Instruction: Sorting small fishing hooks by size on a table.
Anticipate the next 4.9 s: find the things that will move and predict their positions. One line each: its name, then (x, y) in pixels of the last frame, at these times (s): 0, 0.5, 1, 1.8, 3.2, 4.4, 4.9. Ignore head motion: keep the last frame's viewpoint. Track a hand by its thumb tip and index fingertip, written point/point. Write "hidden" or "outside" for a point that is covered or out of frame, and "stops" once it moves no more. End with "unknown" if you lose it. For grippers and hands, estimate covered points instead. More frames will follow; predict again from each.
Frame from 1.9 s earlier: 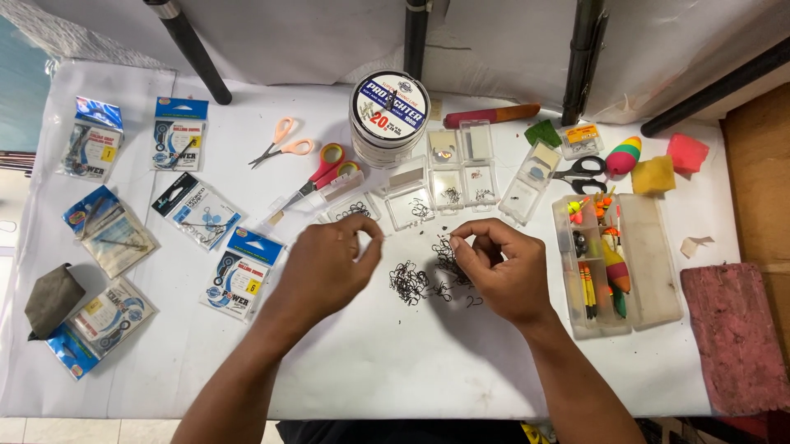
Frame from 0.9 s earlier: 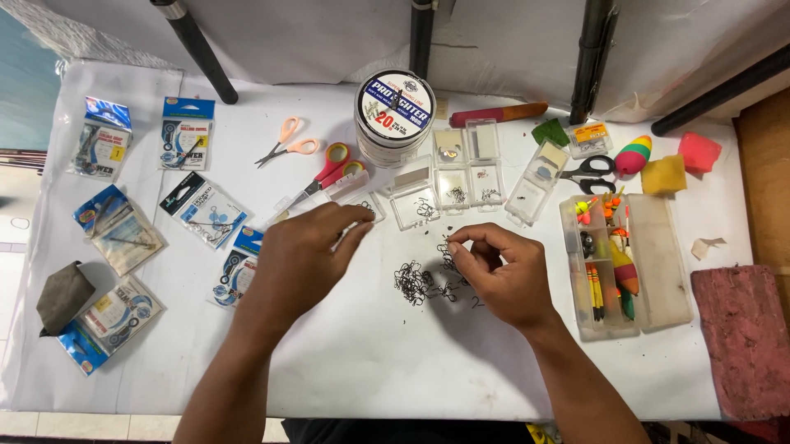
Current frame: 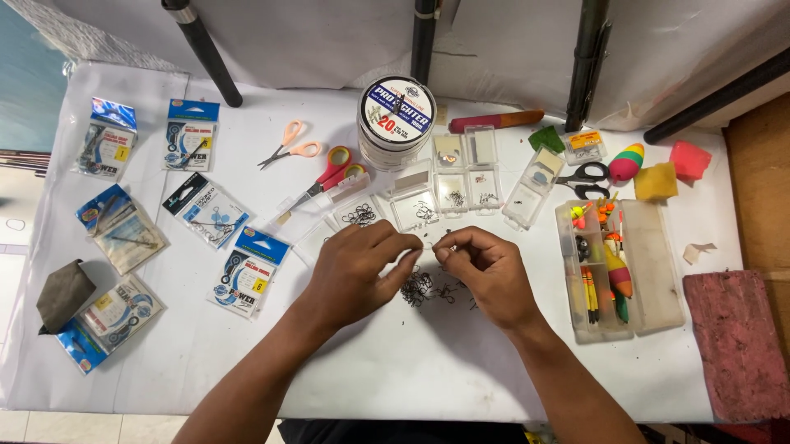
small black fishing hook: (428, 245) (366, 211) hidden hidden hidden hidden hidden
left hand: (415, 251)/(418, 246) (358, 216)/(359, 215) (373, 219)/(378, 213) (424, 270)/(434, 255) (431, 270)/(436, 244) (426, 266)/(425, 243) (427, 266)/(425, 243)
right hand: (440, 256)/(434, 252) (451, 250)/(447, 244) (467, 235)/(459, 230) (467, 258)/(447, 256) (470, 254)/(450, 246) (455, 244)/(441, 236) (447, 241)/(439, 232)

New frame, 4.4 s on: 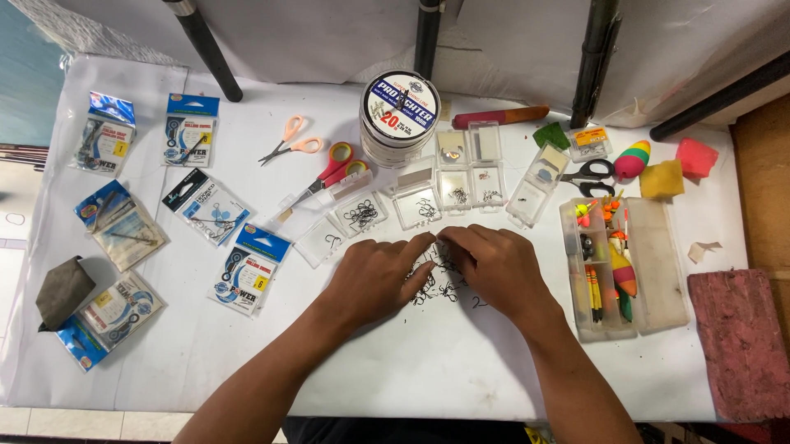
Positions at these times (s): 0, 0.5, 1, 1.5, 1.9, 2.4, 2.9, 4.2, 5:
small black fishing hook: hidden (438, 237) (461, 193) hidden hidden hidden hidden hidden hidden
left hand: (427, 264)/(427, 240) (429, 264)/(426, 240) (419, 262)/(425, 239) (418, 260)/(426, 244) (418, 262)/(427, 246) (418, 260)/(425, 244) (410, 246)/(419, 242) stops
right hand: (457, 242)/(443, 233) (449, 238)/(441, 229) (471, 199)/(465, 193) (462, 241)/(449, 241) (466, 245)/(451, 245) (464, 247)/(448, 242) (461, 242)/(447, 239) (445, 245)/(444, 237) (456, 238)/(452, 231)

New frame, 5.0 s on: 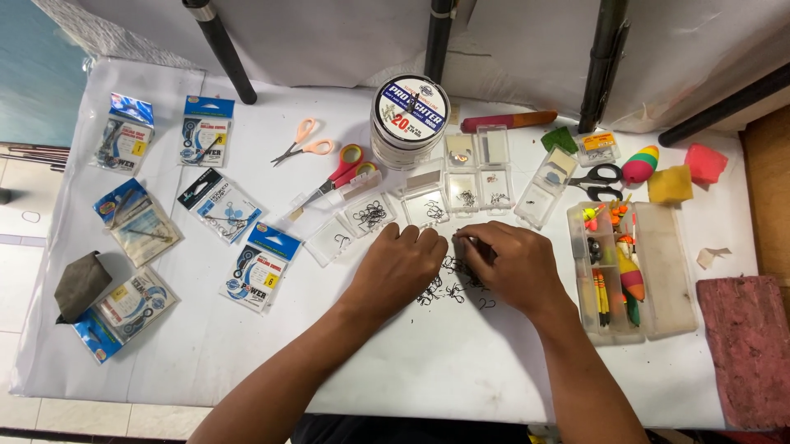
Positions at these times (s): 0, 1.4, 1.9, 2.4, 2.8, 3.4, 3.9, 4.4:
small black fishing hook: hidden (463, 237) (448, 252) (445, 249) (384, 208) hidden hidden hidden
left hand: (419, 245)/(426, 249) (370, 216)/(365, 217) (439, 261)/(434, 254) (432, 253)/(429, 255) (386, 213)/(374, 214) (380, 216)/(385, 210) (401, 239)/(413, 232) (398, 237)/(411, 231)
right hand: (464, 240)/(461, 234) (476, 239)/(469, 237) (456, 249)/(443, 249) (454, 249)/(443, 248) (465, 246)/(452, 233) (459, 261)/(442, 256) (451, 256)/(440, 245) (439, 258)/(438, 253)

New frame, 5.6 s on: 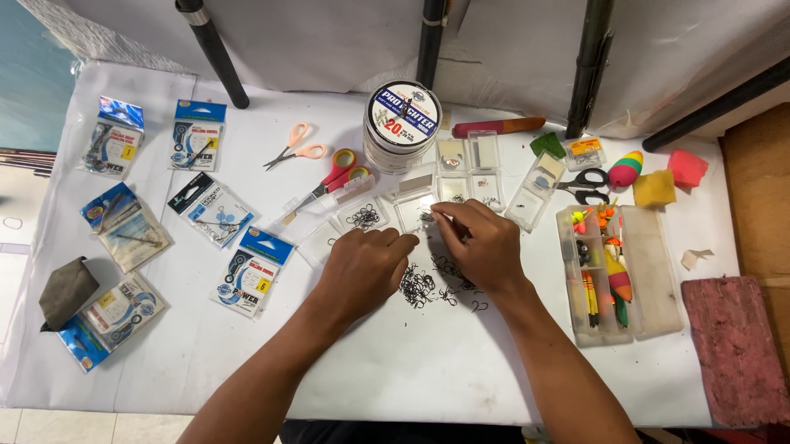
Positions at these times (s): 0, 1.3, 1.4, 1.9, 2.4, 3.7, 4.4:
left hand: (397, 248)/(410, 247) (443, 294)/(446, 282) (443, 295)/(442, 284) (440, 290)/(427, 286) (441, 286)/(424, 286) (458, 294)/(450, 257) (448, 284)/(444, 250)
right hand: (436, 214)/(435, 208) (483, 282)/(471, 272) (484, 281)/(472, 274) (468, 290)/(468, 286) (470, 281)/(471, 275) (501, 260)/(489, 257) (499, 251)/(490, 242)

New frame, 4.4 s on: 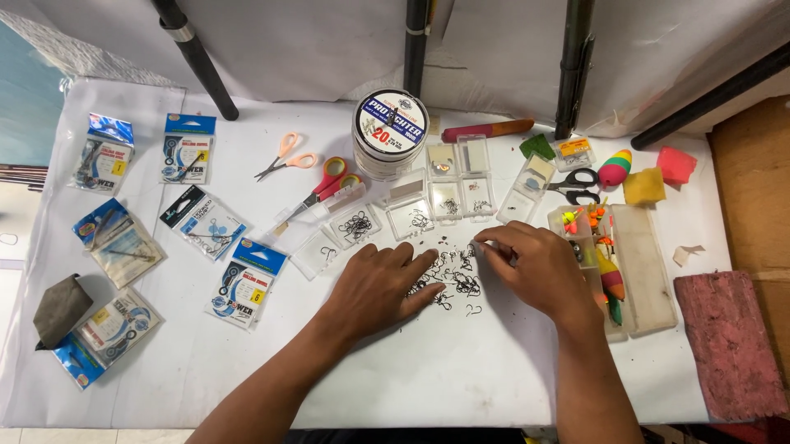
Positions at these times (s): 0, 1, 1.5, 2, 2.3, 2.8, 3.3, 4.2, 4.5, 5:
small black fishing hook: hidden hidden (469, 255) (471, 257) (468, 259) (449, 269) (409, 245) (330, 251) hidden hidden
left hand: (438, 284)/(433, 251) (432, 277)/(428, 250) (432, 275)/(429, 251) (430, 274)/(429, 251) (433, 271)/(436, 256) (428, 271)/(443, 272) (401, 253)/(403, 244) (315, 251)/(324, 242) (336, 239)/(347, 230) (404, 273)/(418, 257)
right hand: (487, 250)/(478, 241) (481, 256)/(468, 253) (478, 265)/(477, 257) (482, 268)/(484, 265) (471, 259)/(476, 261) (455, 285)/(459, 284) (465, 260)/(458, 238) (457, 266)/(448, 243) (467, 263)/(452, 247) (452, 267)/(439, 258)

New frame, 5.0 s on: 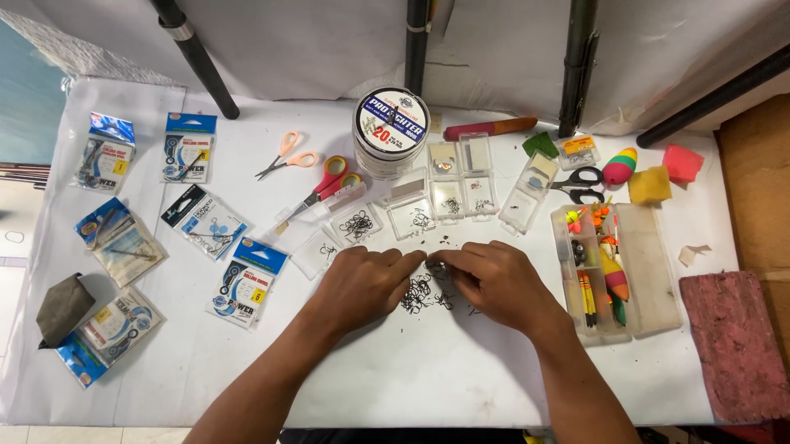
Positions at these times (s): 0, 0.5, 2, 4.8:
left hand: (404, 272)/(419, 256) (398, 268)/(412, 257) (397, 265)/(408, 260) (353, 218)/(350, 213)
right hand: (453, 266)/(439, 257) (457, 265)/(443, 263) (426, 258)/(429, 251) outside

